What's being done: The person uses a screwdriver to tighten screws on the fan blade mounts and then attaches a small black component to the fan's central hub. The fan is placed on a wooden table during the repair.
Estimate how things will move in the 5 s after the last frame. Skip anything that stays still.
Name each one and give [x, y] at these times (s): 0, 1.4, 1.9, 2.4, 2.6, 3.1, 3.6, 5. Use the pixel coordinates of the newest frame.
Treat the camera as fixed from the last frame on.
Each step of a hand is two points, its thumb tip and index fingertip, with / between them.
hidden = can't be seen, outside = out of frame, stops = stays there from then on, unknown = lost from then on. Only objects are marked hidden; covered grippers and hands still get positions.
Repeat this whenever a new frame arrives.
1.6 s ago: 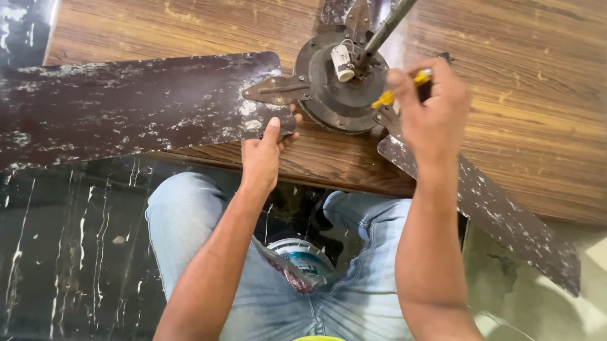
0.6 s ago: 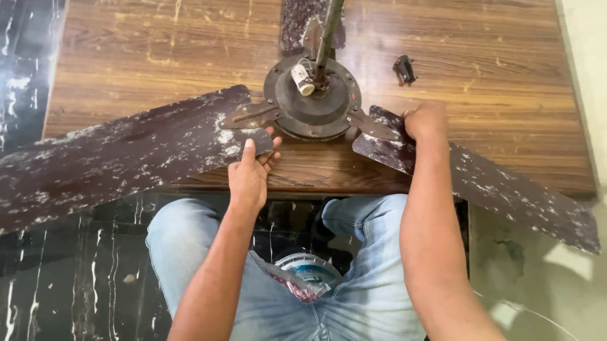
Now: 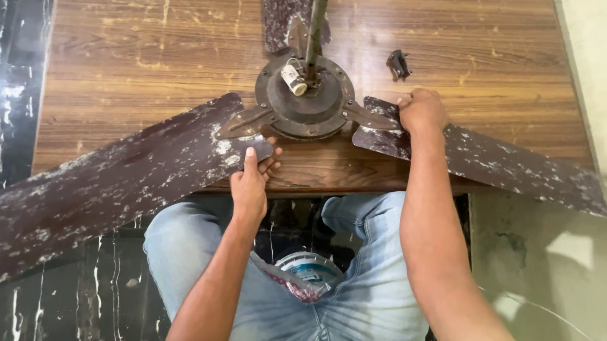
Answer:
brown three-blade ceiling fan: [305, 97] [290, 84] stops
small black shackle clamp: [398, 65] [388, 34] [302, 81] [286, 60] [288, 52] [293, 60] [295, 72] [293, 78]
left hand: [250, 149]/[266, 142] [266, 148]/[291, 150] [291, 88]/[295, 71] [273, 55]/[273, 42] [288, 70]/[268, 26] [287, 69]/[283, 43] [293, 77]/[288, 62] [287, 81]/[283, 70]
right hand: [403, 100]/[412, 102] [387, 50]/[393, 38] [307, 90]/[309, 66] [306, 75]/[308, 58] [309, 63]/[310, 50] [309, 59]/[304, 50] [309, 64]/[304, 61] [309, 71]/[306, 67]

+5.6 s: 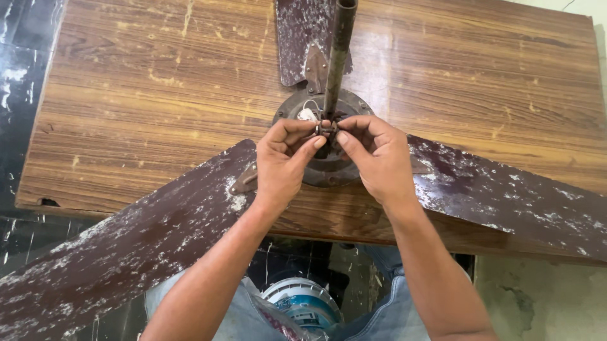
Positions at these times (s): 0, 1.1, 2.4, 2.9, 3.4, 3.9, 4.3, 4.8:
right hand: [340, 138]/[340, 127] [336, 143]/[339, 124] stops

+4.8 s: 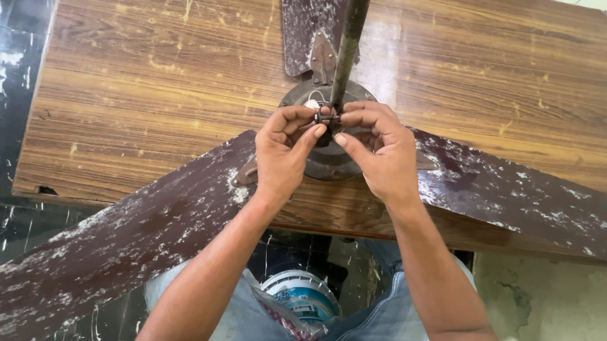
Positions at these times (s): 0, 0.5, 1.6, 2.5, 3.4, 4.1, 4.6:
right hand: [339, 137]/[343, 118] [343, 132]/[350, 108] stops

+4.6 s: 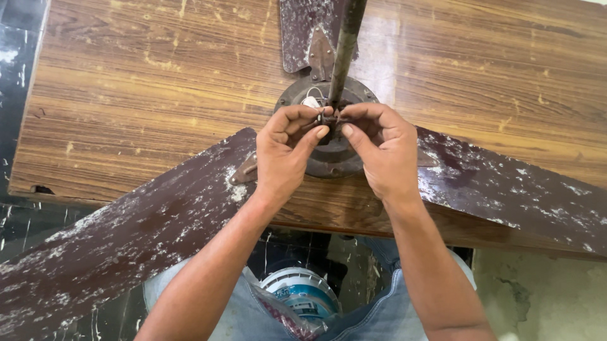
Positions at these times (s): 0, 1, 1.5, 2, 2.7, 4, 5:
small black shackle clamp: [328, 123] [328, 123] [327, 123] [326, 124] [326, 123] [322, 125] [315, 129]
small metal bolt: [330, 118] [330, 119] [329, 118] [328, 119] [328, 117] [317, 110] hidden
left hand: [323, 128]/[317, 113] [323, 129]/[318, 112] [322, 129]/[316, 111] [321, 129]/[317, 112] [319, 128]/[314, 111] [307, 115]/[309, 103] [299, 110]/[297, 115]
right hand: [345, 127]/[347, 112] [345, 127]/[345, 109] [345, 127]/[345, 114] [344, 128]/[344, 111] [344, 128]/[346, 113] [368, 120]/[349, 110] [322, 161]/[330, 132]

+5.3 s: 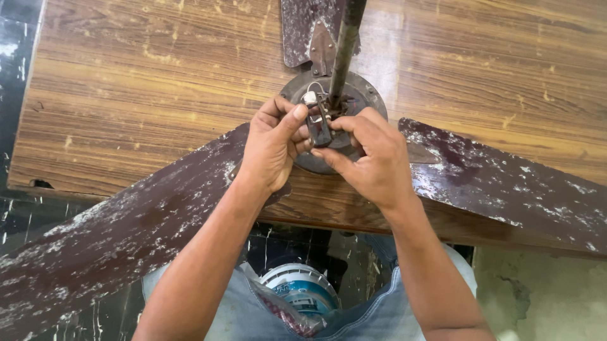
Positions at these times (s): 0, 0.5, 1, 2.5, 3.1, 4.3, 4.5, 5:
small black shackle clamp: [319, 124] [355, 119] [347, 127] outside outside outside outside outside
left hand: [299, 107]/[294, 113] [284, 96]/[288, 91] [337, 141]/[335, 134] [289, 72]/[289, 55] [284, 63]/[287, 40] outside [362, 6]/outside [355, 19]/[370, 5]
right hand: [316, 154]/[334, 126] [376, 119]/[366, 125] [360, 118]/[362, 133] outside outside outside outside [365, 4]/outside

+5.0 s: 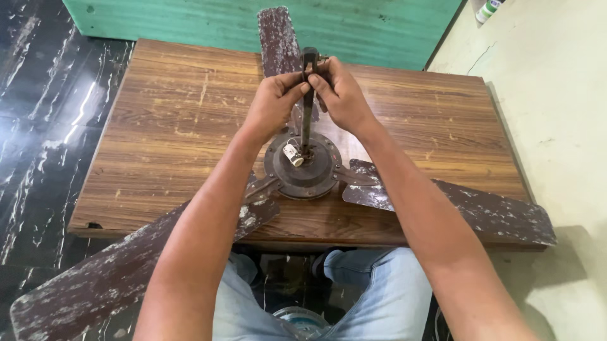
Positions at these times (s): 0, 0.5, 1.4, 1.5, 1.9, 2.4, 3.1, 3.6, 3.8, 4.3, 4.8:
small black shackle clamp: [311, 63] [305, 71] [301, 65] [300, 65] [304, 63] [303, 65] [308, 64] [309, 63] [311, 64] [312, 67] [323, 79]
small metal bolt: hidden hidden hidden hidden hidden hidden [293, 83] [293, 78] [297, 78] [301, 77] [309, 88]
left hand: [308, 85]/[316, 78] [303, 94]/[308, 84] [278, 75]/[270, 73] [279, 77]/[271, 75] [281, 82]/[274, 81] [281, 83]/[276, 83] [286, 82]/[280, 79] [287, 76]/[281, 74] [288, 73]/[283, 70] [291, 70]/[285, 68] [299, 84]/[292, 80]
right hand: [312, 77]/[312, 75] [309, 84]/[306, 82] [303, 79]/[299, 77] [304, 77]/[299, 77] [306, 76]/[304, 77] [306, 78]/[305, 78] [311, 75]/[308, 77] [311, 77]/[310, 76] [310, 77]/[312, 77] [306, 93]/[307, 83] [315, 105]/[316, 93]

